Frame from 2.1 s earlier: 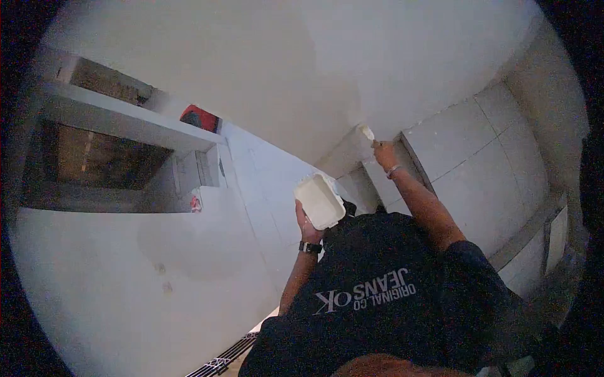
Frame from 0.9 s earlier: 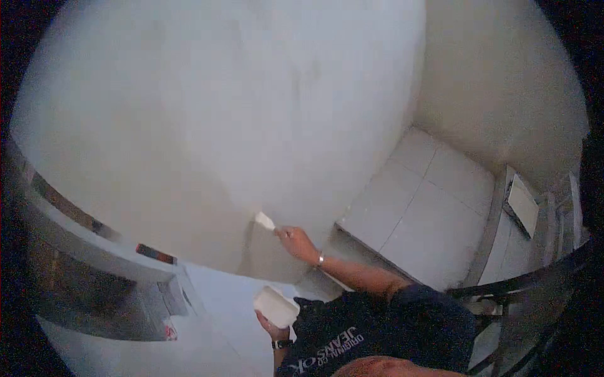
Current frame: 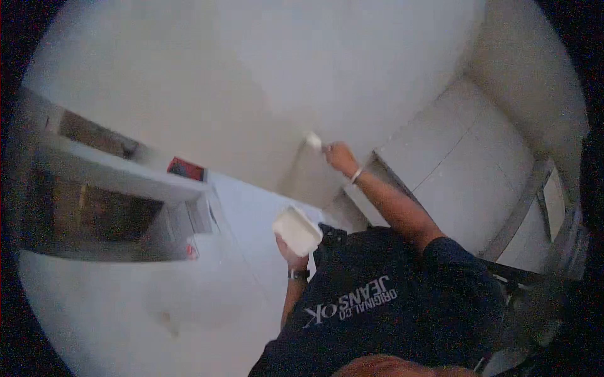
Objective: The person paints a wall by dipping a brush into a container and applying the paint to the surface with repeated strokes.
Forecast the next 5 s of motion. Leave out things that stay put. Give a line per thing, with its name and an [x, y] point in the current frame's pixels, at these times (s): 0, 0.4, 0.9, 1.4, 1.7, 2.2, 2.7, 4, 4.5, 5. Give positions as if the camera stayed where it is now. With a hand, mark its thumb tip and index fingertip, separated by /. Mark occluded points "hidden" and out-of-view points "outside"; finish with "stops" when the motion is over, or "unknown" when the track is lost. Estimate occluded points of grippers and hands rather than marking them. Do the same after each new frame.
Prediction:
white rectangular paint container: [297, 231] [307, 225] [309, 223] [307, 220] [304, 222] [317, 221] [331, 221] [328, 218] [326, 222] [324, 224]
paint-covered brush: [319, 145] [327, 138] [340, 153] [320, 126] [336, 155] [336, 210] [339, 217] [368, 183] [363, 155] [361, 158]
left hand: [279, 234]/[285, 219] [287, 229]/[297, 215] [292, 228]/[299, 215] [289, 225]/[295, 212] [287, 227]/[294, 214] [301, 222]/[309, 212] [315, 220]/[325, 210] [309, 218]/[321, 206] [308, 222]/[318, 211] [306, 225]/[316, 214]
right hand: [321, 151]/[326, 150] [332, 147]/[334, 149] [343, 157]/[346, 161] [327, 135]/[330, 136] [340, 161]/[342, 162] [350, 209]/[343, 203] [358, 218]/[345, 216] [378, 191]/[373, 193] [367, 162]/[369, 161] [366, 163]/[365, 164]

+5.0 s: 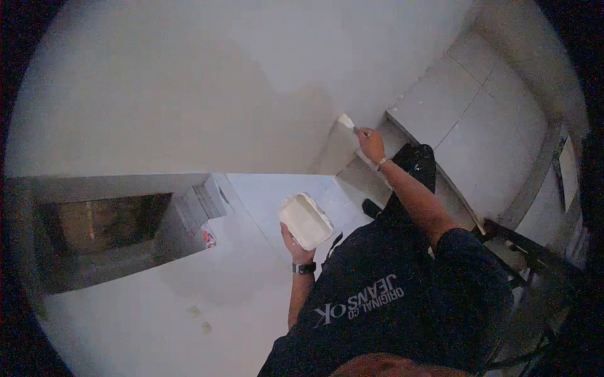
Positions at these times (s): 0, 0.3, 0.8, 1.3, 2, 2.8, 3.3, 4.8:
paint-covered brush: [350, 124] [343, 126] [361, 137] [336, 130] [346, 132] [347, 132] [346, 139] [321, 202]
left hand: [280, 224]/[294, 207] [279, 225]/[293, 209] [278, 226]/[290, 209] [279, 226]/[292, 210] [282, 224]/[298, 206] [282, 228]/[298, 213] [284, 225]/[298, 208] [297, 226]/[302, 209]
right hand: [356, 130]/[357, 131] [353, 134]/[352, 132] [364, 141]/[367, 146] [348, 143]/[347, 141] [350, 137]/[353, 141] [352, 138]/[354, 140] [352, 151]/[352, 148] [340, 202]/[328, 194]

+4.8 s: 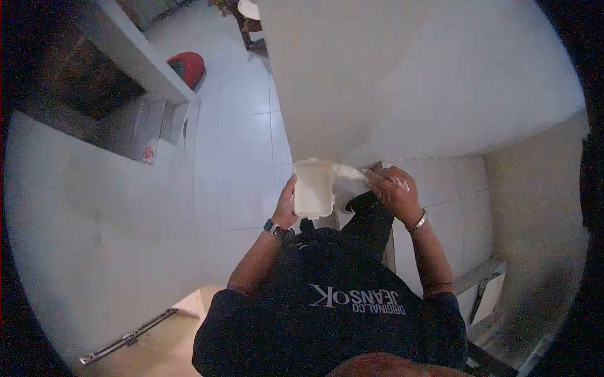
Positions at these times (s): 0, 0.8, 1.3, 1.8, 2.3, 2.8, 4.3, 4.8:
paint-covered brush: [359, 175] [348, 188] [362, 189] [391, 136] [373, 166] [410, 117] [372, 152] [383, 131]
left hand: [314, 184]/[320, 173] [295, 175]/[313, 173] [292, 175]/[314, 170] [293, 173]/[311, 169] [291, 176]/[307, 172] [291, 174]/[308, 170] [288, 178]/[301, 172] [296, 177]/[309, 171]
right hand: [374, 184]/[370, 172] [364, 196]/[360, 196] [365, 210]/[364, 203] [397, 151]/[388, 152] [375, 170]/[375, 175] [417, 139]/[409, 137] [375, 159]/[371, 162] [387, 140]/[384, 147]

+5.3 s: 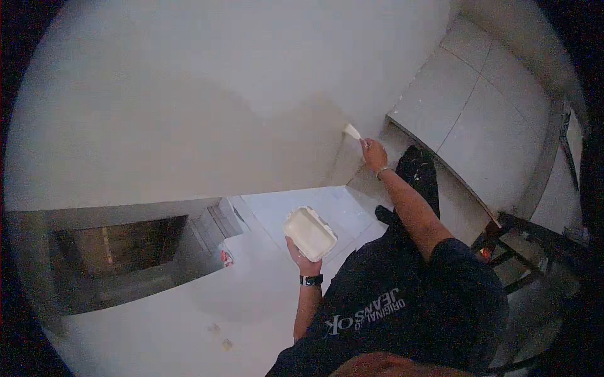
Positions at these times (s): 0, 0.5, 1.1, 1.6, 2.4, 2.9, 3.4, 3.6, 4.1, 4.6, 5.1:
white rectangular paint container: [310, 234] [310, 233] [308, 233] [311, 232] [310, 232] [309, 232] [307, 231] [301, 238] [306, 235] [300, 248] [303, 247]
paint-covered brush: [355, 133] [314, 108] [354, 142] [327, 130] [352, 157] [322, 206] [317, 212] [305, 222] [313, 239] [307, 258] [342, 230]
left hand: [286, 238]/[298, 220] [287, 236]/[298, 219] [286, 236]/[297, 218] [286, 236]/[298, 219] [285, 238]/[298, 219] [285, 237]/[298, 217] [283, 235]/[293, 217] [284, 245]/[289, 222] [278, 237]/[294, 218] [272, 247]/[290, 230] [274, 247]/[291, 229]
right hand: [361, 141]/[363, 142] [338, 121]/[337, 124] [360, 148]/[363, 150] [336, 134]/[342, 137] [362, 161]/[368, 161] [341, 206]/[334, 196] [336, 210]/[326, 199] [331, 219]/[319, 209] [341, 237]/[317, 236] [334, 262]/[317, 253] [363, 235]/[362, 239]

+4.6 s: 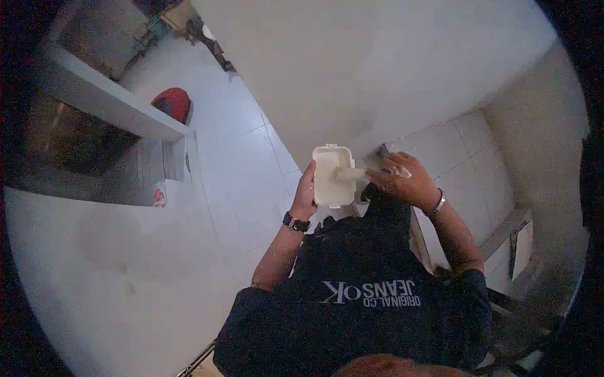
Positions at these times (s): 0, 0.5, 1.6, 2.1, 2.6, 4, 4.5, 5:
paint-covered brush: [360, 174] [374, 175] [390, 131] [395, 94] [368, 155] [394, 123] [393, 103] [419, 82]
right hand: [382, 184]/[373, 171] [391, 183]/[384, 188] [394, 136]/[395, 141] [403, 107]/[401, 109] [386, 164]/[379, 153] [406, 137]/[397, 139] [403, 115]/[400, 122] [427, 91]/[420, 93]

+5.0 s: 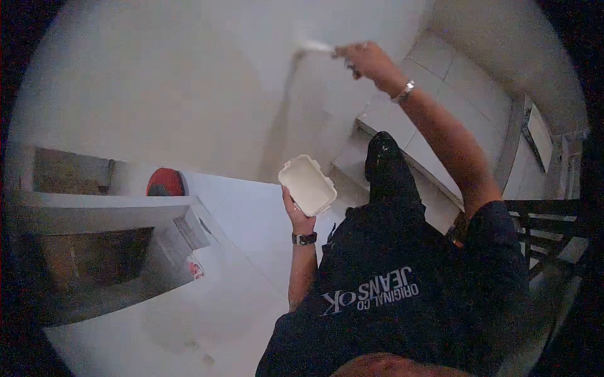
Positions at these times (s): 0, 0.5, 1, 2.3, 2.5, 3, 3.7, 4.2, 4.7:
paint-covered brush: [326, 48] [344, 97] [325, 44] [314, 52] [334, 90] [289, 42] [322, 100] [312, 96] [356, 121]
right hand: [338, 52]/[336, 57] [353, 102]/[354, 102] [340, 45]/[339, 51] [335, 60]/[334, 62] [345, 97]/[348, 98] [312, 54]/[310, 63] [334, 104]/[342, 109] [328, 101]/[331, 101] [376, 136]/[372, 125]

